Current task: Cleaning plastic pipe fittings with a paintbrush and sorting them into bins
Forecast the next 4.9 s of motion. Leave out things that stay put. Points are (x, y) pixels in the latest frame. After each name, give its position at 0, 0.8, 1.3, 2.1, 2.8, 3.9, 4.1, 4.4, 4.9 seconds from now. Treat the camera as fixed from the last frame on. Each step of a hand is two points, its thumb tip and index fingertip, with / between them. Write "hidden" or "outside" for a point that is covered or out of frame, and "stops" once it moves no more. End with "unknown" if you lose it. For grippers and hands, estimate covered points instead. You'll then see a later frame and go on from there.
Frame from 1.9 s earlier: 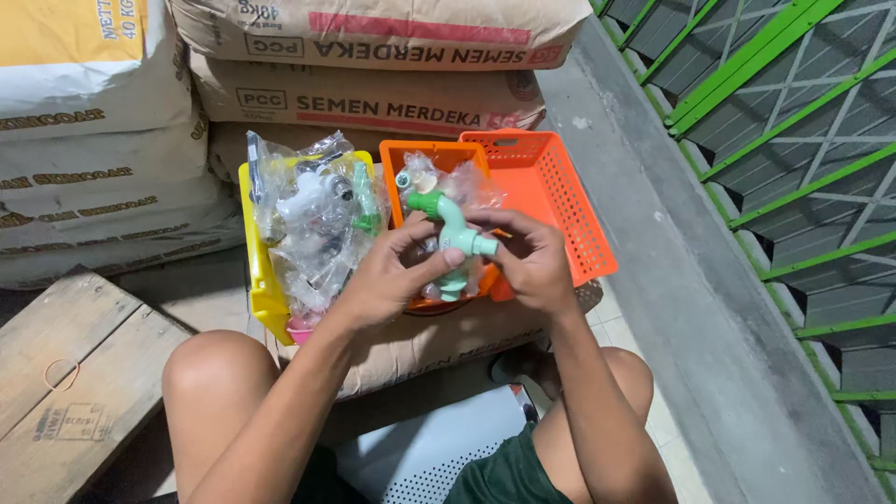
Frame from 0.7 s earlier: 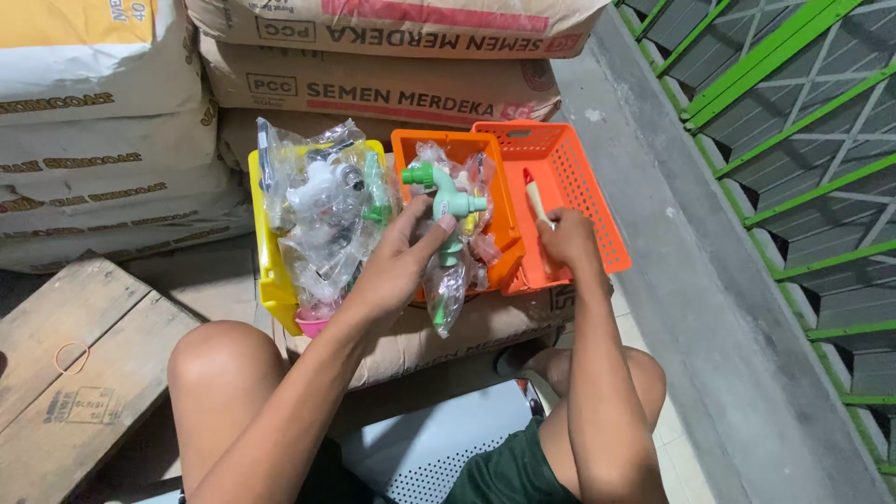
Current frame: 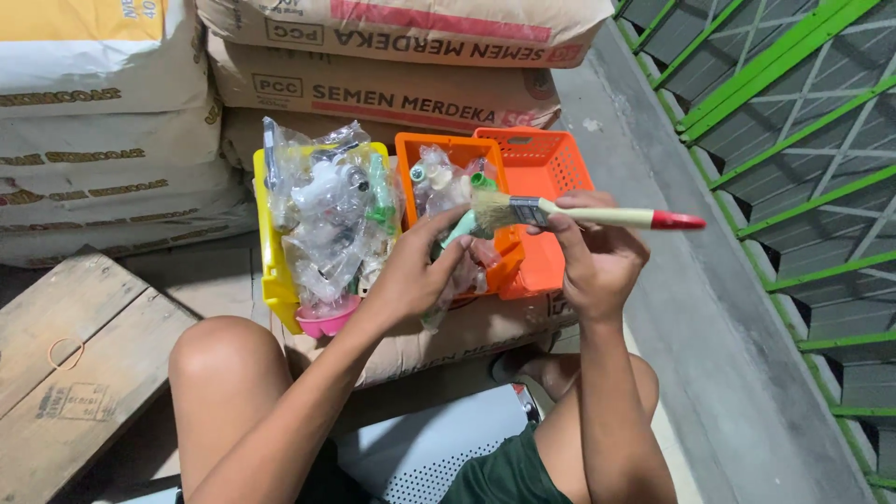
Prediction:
mint green plastic faucet: (463, 225) (446, 208) (451, 216) (454, 227) (476, 257) (467, 247) (464, 243) (446, 218) (433, 208)
paintbrush with red-tipped cream handle: (581, 214) (568, 241) (572, 232) (576, 234) (596, 215) (540, 236) (539, 236) (568, 255) (551, 249)
clear plastic bag with green part: (438, 308) (426, 304) (417, 310) (412, 313) (396, 324) (425, 326) (414, 330) (429, 319) (433, 307)
left hand: (466, 239)/(470, 207) (436, 219)/(455, 205) (437, 201)/(446, 203) (447, 204)/(459, 218) (467, 237)/(459, 259) (470, 232)/(488, 251) (485, 256)/(486, 242) (447, 216)/(467, 246) (430, 207)/(459, 226)
right hand: (547, 213)/(556, 207) (542, 233)/(536, 216) (553, 225)/(548, 203) (562, 229)/(556, 209) (591, 212)/(578, 194) (521, 229)/(517, 203) (518, 228)/(516, 202) (570, 249)/(550, 231) (525, 244)/(524, 224)

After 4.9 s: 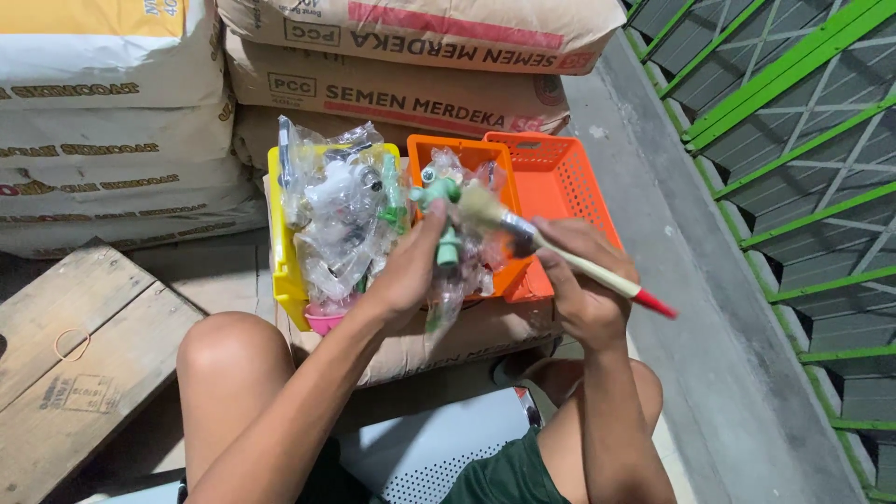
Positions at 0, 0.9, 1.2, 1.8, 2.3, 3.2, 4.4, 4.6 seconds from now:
mint green plastic faucet: (445, 210) (468, 250) (462, 251) (470, 225) (459, 217) stops
paintbrush with red-tipped cream handle: (563, 253) (591, 247) (578, 257) (600, 235) (591, 229) (620, 222) (615, 233) (637, 226)
clear plastic bag with green part: (442, 308) (438, 319) (435, 319) (428, 319) stops
left hand: (443, 209)/(469, 228) (465, 275)/(487, 274) (472, 268)/(498, 247) (481, 251)/(491, 231) (470, 248)/(482, 237) (480, 224)/(455, 276) (480, 232)/(446, 279) (477, 229)/(446, 285)
right hand: (537, 248)/(536, 228) (577, 240)/(566, 221) (569, 251)/(557, 233) (580, 223)/(568, 208) (575, 217)/(566, 199) (627, 213)/(603, 199) (620, 223)/(603, 213) (649, 221)/(630, 206)

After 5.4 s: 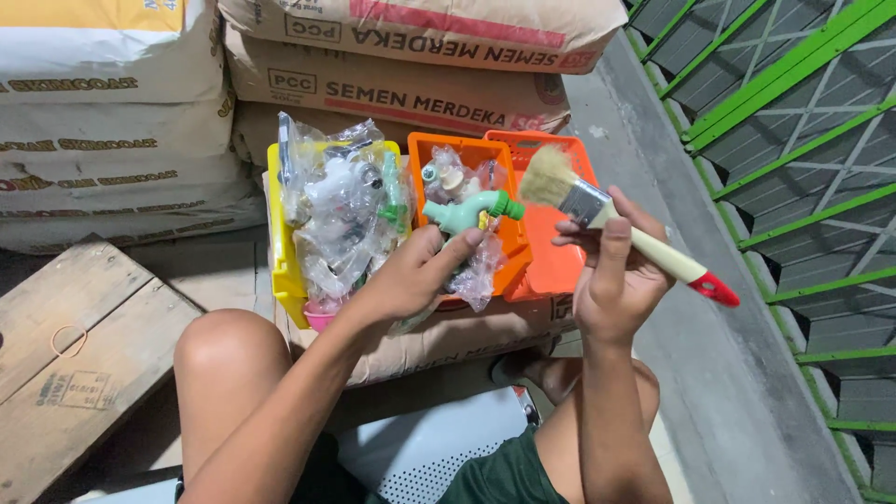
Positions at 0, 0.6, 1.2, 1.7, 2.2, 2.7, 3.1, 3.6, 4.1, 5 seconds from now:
mint green plastic faucet: (463, 214) (463, 216) (461, 223) (464, 230) (481, 250) (476, 260) (480, 257) (476, 248) (477, 249) (466, 236)
paintbrush with red-tipped cream handle: (624, 230) (600, 234) (580, 220) (570, 219) (595, 217) (585, 241) (600, 235) (606, 224) (588, 229) (614, 232)
clear plastic bag with green part: (416, 319) (406, 322) (427, 310) (433, 310) (454, 321) (461, 324) (460, 321) (448, 314) (448, 316) (441, 306)
left hand: (479, 229)/(443, 275) (471, 225)/(440, 273) (459, 232)/(437, 274) (476, 246)/(454, 287) (486, 268)/(457, 304) (494, 280)/(457, 305) (491, 274)/(465, 301) (483, 254)/(456, 288) (485, 264)/(457, 302) (478, 256)/(472, 295)
right hand: (622, 220)/(614, 198) (586, 221)/(575, 209) (592, 210)/(567, 195) (581, 212)/(558, 202) (612, 210)/(585, 196) (589, 237)/(568, 223) (606, 230)/(588, 214) (615, 218)/(595, 198) (601, 227)/(579, 208) (630, 227)/(605, 211)

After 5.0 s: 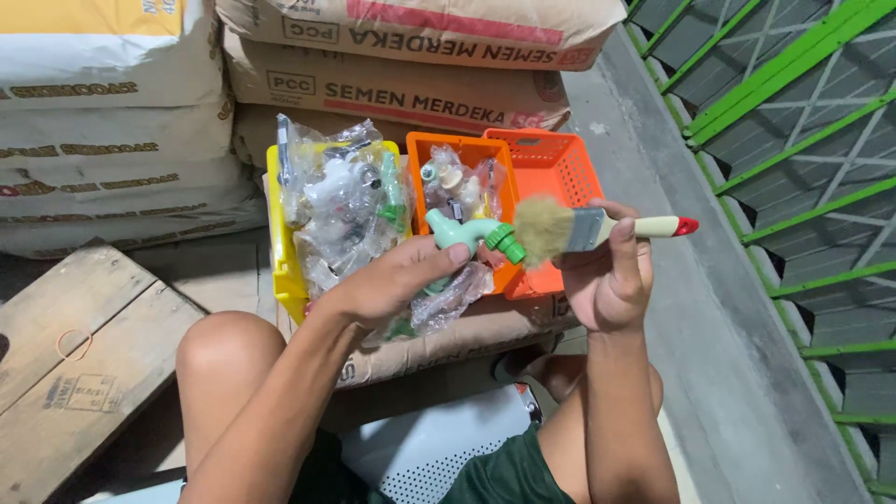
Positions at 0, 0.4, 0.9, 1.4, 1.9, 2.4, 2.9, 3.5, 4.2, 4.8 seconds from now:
mint green plastic faucet: (461, 235) (455, 228) (456, 227) (449, 218) (452, 223) (464, 230) (474, 241) (482, 259) (461, 213) (463, 230)
paintbrush with red-tipped cream handle: (609, 228) (602, 236) (610, 224) (611, 224) (604, 221) (596, 218) (587, 227) (577, 226) (617, 221) (586, 235)
clear plastic bag with green part: (437, 305) (431, 304) (435, 299) (427, 294) (431, 297) (443, 301) (450, 307) (453, 324) (416, 316) (392, 325)
left hand: (473, 255)/(468, 294) (466, 242)/(472, 286) (445, 239)/(466, 267) (456, 223)/(451, 262) (460, 236)/(462, 280) (458, 239)/(448, 277) (485, 251)/(467, 291) (487, 276)/(464, 307) (451, 259)/(459, 250) (477, 253)/(488, 222)
right hand: (625, 223)/(600, 208) (622, 226)/(590, 218) (631, 215)/(601, 204) (630, 219)/(600, 207) (615, 214)/(590, 201) (606, 213)/(584, 200) (602, 221)/(581, 206) (587, 223)/(567, 213) (622, 214)/(602, 198) (580, 230)/(568, 212)

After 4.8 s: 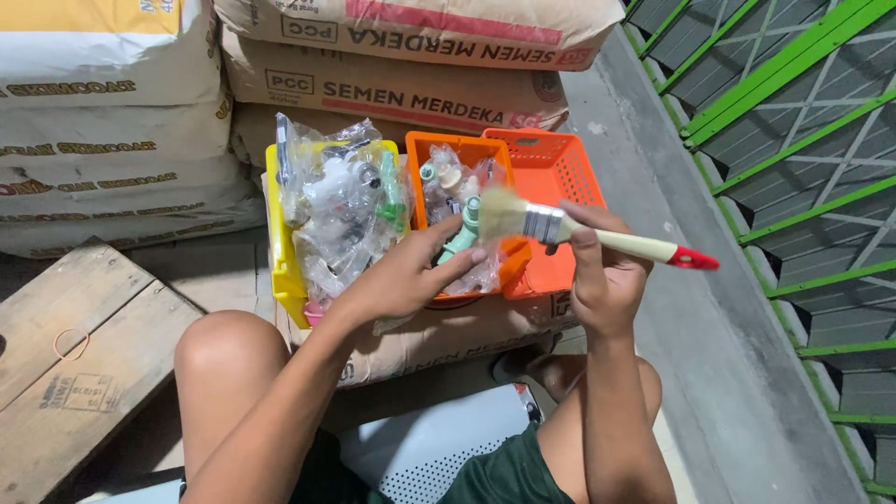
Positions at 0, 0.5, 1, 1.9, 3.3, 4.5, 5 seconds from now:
mint green plastic faucet: (465, 230) (465, 223) (460, 203) (443, 187) (435, 183) (449, 200) (450, 189)
paintbrush with red-tipped cream handle: (588, 235) (604, 230) (627, 225) (604, 227) (625, 216) (609, 223) (583, 240)
clear plastic bag with green part: (393, 323) (392, 317) (427, 274) (430, 283) (430, 274) (429, 287) (424, 286)
left hand: (479, 252)/(490, 222) (470, 241)/(489, 211) (433, 218)/(455, 198) (432, 197)/(444, 191) (425, 205)/(438, 234) (450, 218)/(437, 252) (445, 217)/(435, 253)
right hand: (582, 230)/(570, 212) (589, 218)/(579, 200) (634, 216)/(612, 198) (603, 218)/(591, 197) (634, 212)/(621, 188) (611, 216)/(602, 192) (574, 233)/(569, 213)

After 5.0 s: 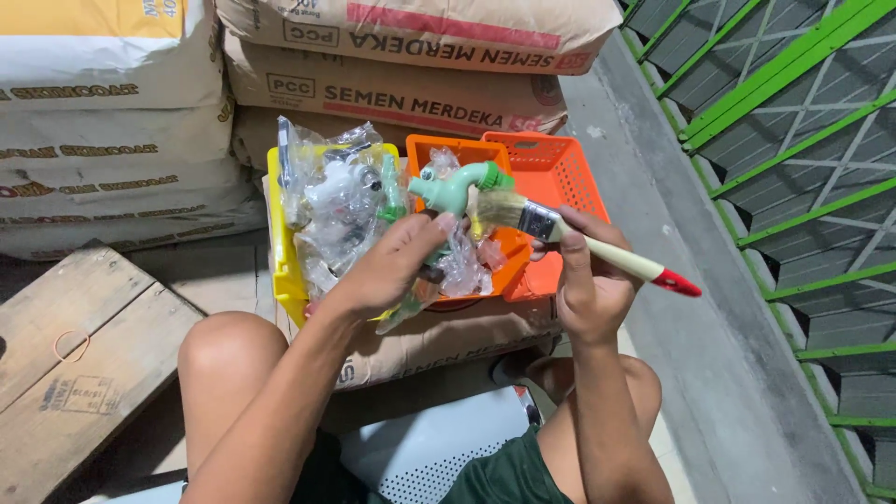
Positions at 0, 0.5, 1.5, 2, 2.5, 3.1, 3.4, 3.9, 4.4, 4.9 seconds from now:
mint green plastic faucet: (449, 190) (450, 199) (476, 246) (558, 208) (501, 232) (452, 187) (462, 199) (460, 208) (470, 206) (459, 203)
paintbrush with red-tipped cream handle: (581, 241) (577, 241) (555, 246) (582, 230) (522, 252) (578, 244) (597, 251) (570, 255) (557, 260) (581, 255)
clear plastic bag with green part: (424, 287) (384, 316) hidden hidden (446, 312) (417, 297) (410, 309) (418, 311) (414, 318) (415, 308)
left hand: (445, 218)/(435, 254) (440, 231)/(460, 221) (473, 254)/(482, 234) (453, 220)/(464, 185) (488, 263)/(496, 223) (441, 207)/(449, 178) (456, 228)/(451, 190) (450, 230)/(455, 182) (455, 242)/(465, 190) (438, 221)/(452, 186)
right hand: (572, 234)/(568, 214) (566, 233)/(562, 211) (501, 252)/(505, 212) (558, 229)/(532, 254) (509, 249)/(490, 277) (593, 213)/(528, 233) (594, 236)/(561, 251) (537, 232)/(534, 202) (526, 245)/(514, 218) (556, 230)/(545, 204)

